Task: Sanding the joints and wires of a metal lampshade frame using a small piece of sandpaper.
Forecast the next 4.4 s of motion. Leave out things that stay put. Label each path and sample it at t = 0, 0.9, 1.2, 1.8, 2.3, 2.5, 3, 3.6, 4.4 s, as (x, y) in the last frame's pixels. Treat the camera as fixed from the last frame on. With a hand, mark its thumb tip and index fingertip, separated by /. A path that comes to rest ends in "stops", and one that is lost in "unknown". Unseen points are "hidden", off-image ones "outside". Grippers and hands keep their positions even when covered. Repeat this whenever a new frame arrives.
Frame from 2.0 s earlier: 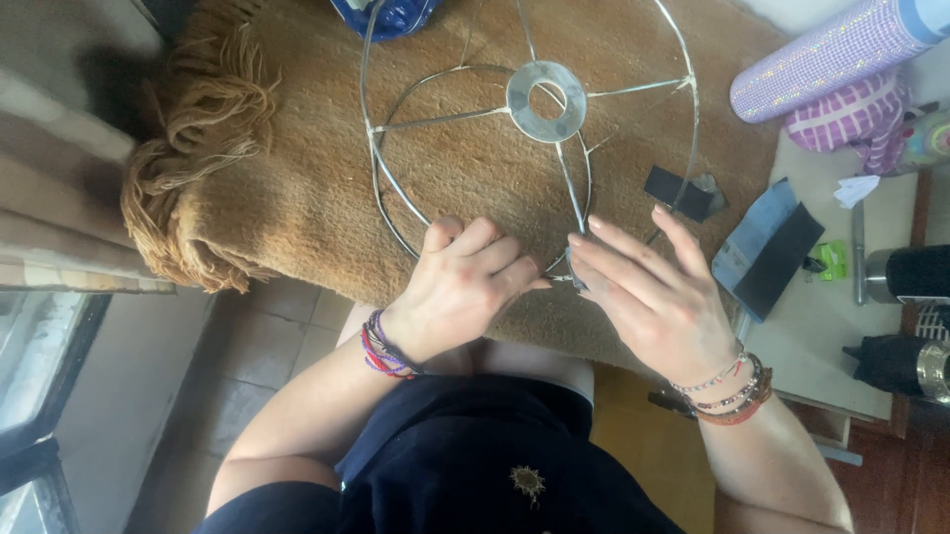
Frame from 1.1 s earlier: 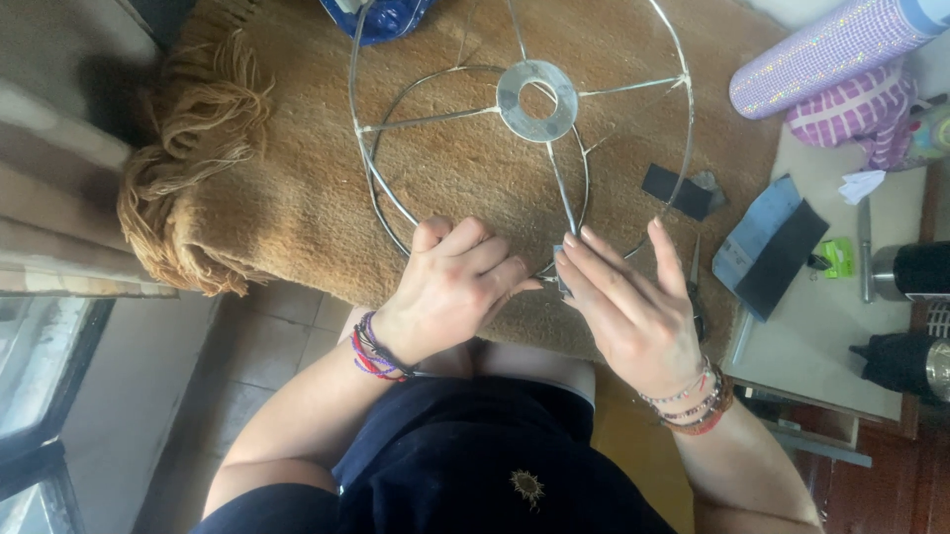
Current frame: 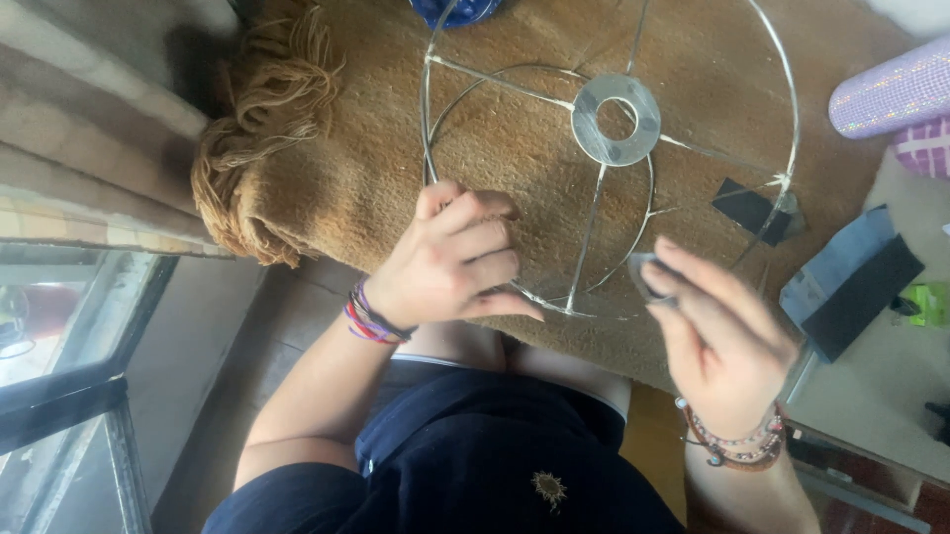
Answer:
small piece of sandpaper: (647, 277) (546, 295) (544, 295) (546, 298) (599, 265) (587, 281) (567, 289) (556, 296) (558, 292)
left hand: (544, 320)/(497, 275) (547, 320)/(530, 278) (556, 317)/(530, 278) (564, 310)/(525, 282) (569, 335)/(532, 264) (478, 324)/(481, 301) (539, 280)/(574, 254) (555, 302)/(558, 292) (550, 293)/(551, 285)
right hand: (660, 290)/(651, 267) (564, 311)/(561, 303) (565, 301)/(557, 299) (569, 309)/(545, 292) (599, 284)/(595, 274) (594, 275)/(580, 257) (568, 277)/(571, 267) (565, 289)/(568, 290) (570, 294)/(579, 313)

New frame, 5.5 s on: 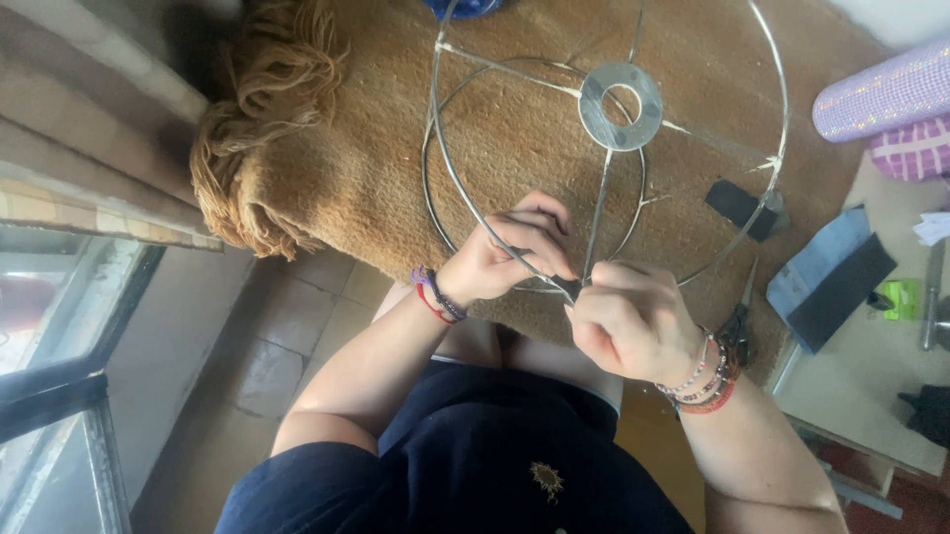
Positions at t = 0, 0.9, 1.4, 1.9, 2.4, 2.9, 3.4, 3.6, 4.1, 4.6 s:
metal wire lampshade frame: (600, 122) (601, 123) (603, 128) (601, 126) (599, 126) (613, 118) (674, 135) (672, 131) (681, 119) (680, 121)
small piece of sandpaper: (570, 288) (559, 278) (555, 294) (556, 281) (507, 274) (552, 248) (562, 219) (555, 217) (559, 220) (542, 227)
left hand: (556, 277)/(567, 275) (555, 283)/(558, 276) (550, 314)/(552, 308) (544, 305)/(550, 297) (479, 290)/(480, 278) (518, 257)/(522, 246) (529, 225)/(528, 226) (532, 229)/(525, 237) (553, 226)/(523, 253) (531, 231)/(521, 258)
right hand: (578, 299)/(578, 316) (582, 268)/(582, 277) (579, 268)/(583, 262) (577, 250)/(563, 249) (570, 256)/(559, 236) (594, 294)/(587, 269) (615, 232)/(608, 206) (568, 213)/(597, 223) (562, 227)/(595, 234) (548, 230)/(586, 242)

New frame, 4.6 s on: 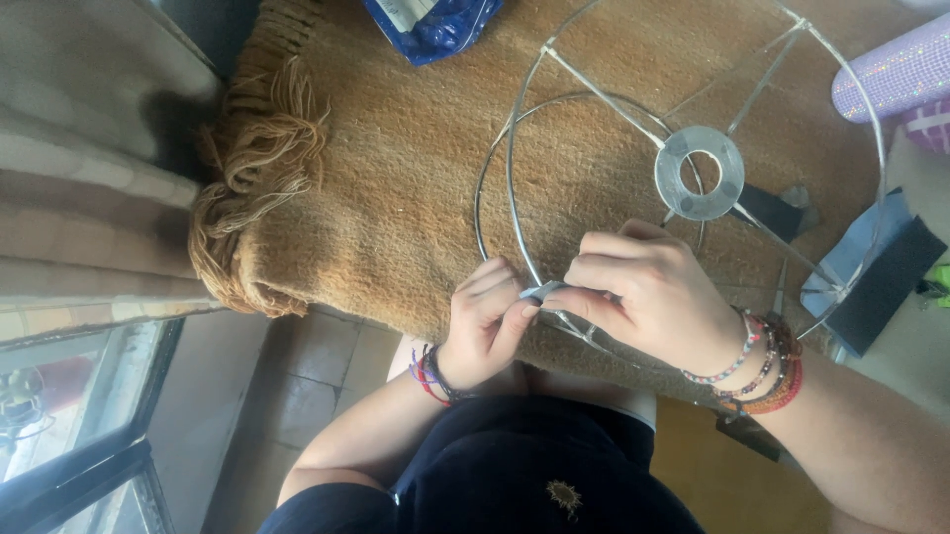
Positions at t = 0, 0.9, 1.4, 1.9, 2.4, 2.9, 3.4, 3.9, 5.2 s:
small piece of sandpaper: (542, 292) (549, 292) (552, 290) (509, 282) (564, 278) (550, 291) (543, 292) (543, 296) (507, 290)
left hand: (529, 304)/(524, 322) (537, 306)/(536, 315) (542, 300)/(542, 317) (488, 289)/(506, 323) (555, 291)/(531, 319) (547, 303)/(506, 333) (541, 307)/(504, 333) (541, 309)/(523, 327) (486, 300)/(480, 332)
right hand: (548, 297)/(591, 301) (559, 303)/(592, 298) (559, 300)/(595, 303) (596, 237)/(608, 279) (572, 293)/(570, 264) (562, 292)/(570, 286) (559, 297)/(569, 289) (558, 299)/(576, 295) (563, 283)/(581, 291)

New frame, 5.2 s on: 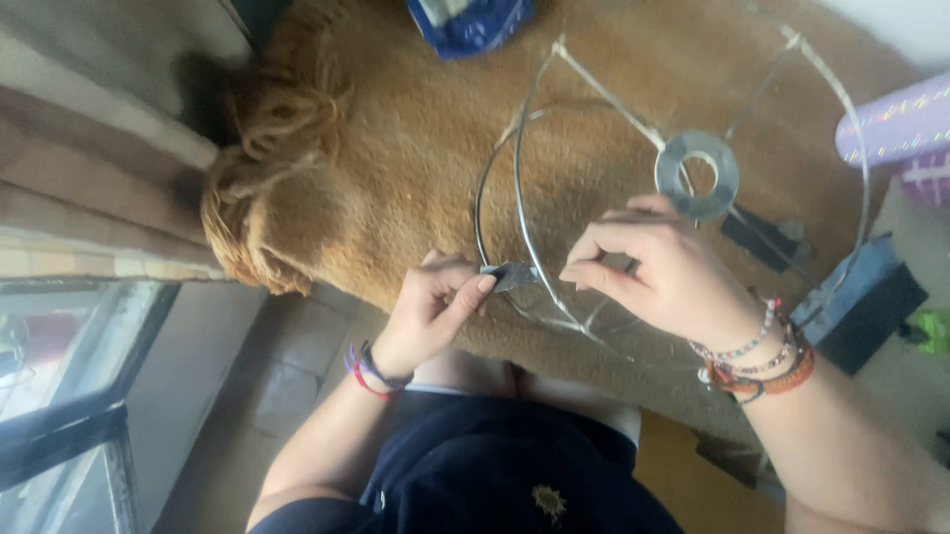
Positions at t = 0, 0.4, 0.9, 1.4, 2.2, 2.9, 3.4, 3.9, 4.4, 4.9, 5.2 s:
metal wire lampshade frame: (672, 181) (675, 183) (671, 190) (666, 180) (668, 182) (694, 183) (690, 186) (683, 187) (663, 173) stops
small piece of sandpaper: (511, 276) (559, 284) (544, 289) (543, 279) (579, 288) (609, 318) (591, 320) (591, 323) (580, 319) (577, 325) (582, 329)
left hand: (489, 282)/(479, 315) (537, 291)/(561, 305) (530, 297)/(543, 319) (523, 271)/(532, 310) (550, 352)/(582, 348) (591, 319)/(604, 323) (578, 318)/(597, 309) (578, 322)/(586, 317) (570, 317)/(580, 314) (571, 326)/(579, 321) (569, 335)/(571, 347)
right hand: (567, 273)/(583, 283) (569, 273)/(591, 291) (543, 311)/(583, 311) (591, 234)/(595, 265) (587, 268)/(622, 289) (614, 305)/(637, 328) (582, 340)/(620, 340) (587, 343)/(620, 341) (575, 333)/(612, 338) (582, 331)/(615, 335) (591, 336)/(634, 340)

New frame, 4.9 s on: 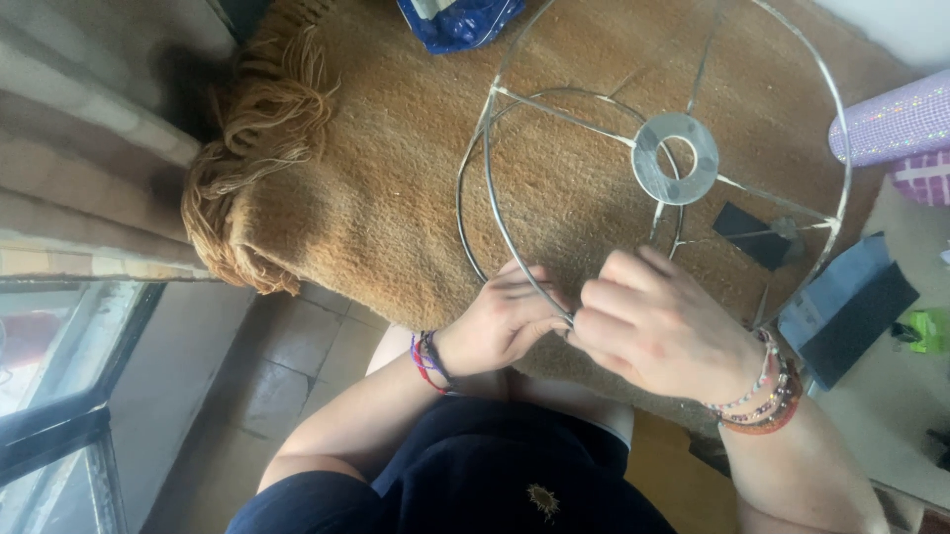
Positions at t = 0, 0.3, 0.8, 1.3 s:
left hand: (560, 328)/(569, 323) (558, 336)/(561, 348) (556, 335)/(554, 358) (553, 346)/(563, 357)
right hand: (572, 332)/(606, 336) (581, 337)/(625, 341) (583, 335)/(616, 336) (574, 310)/(613, 324)

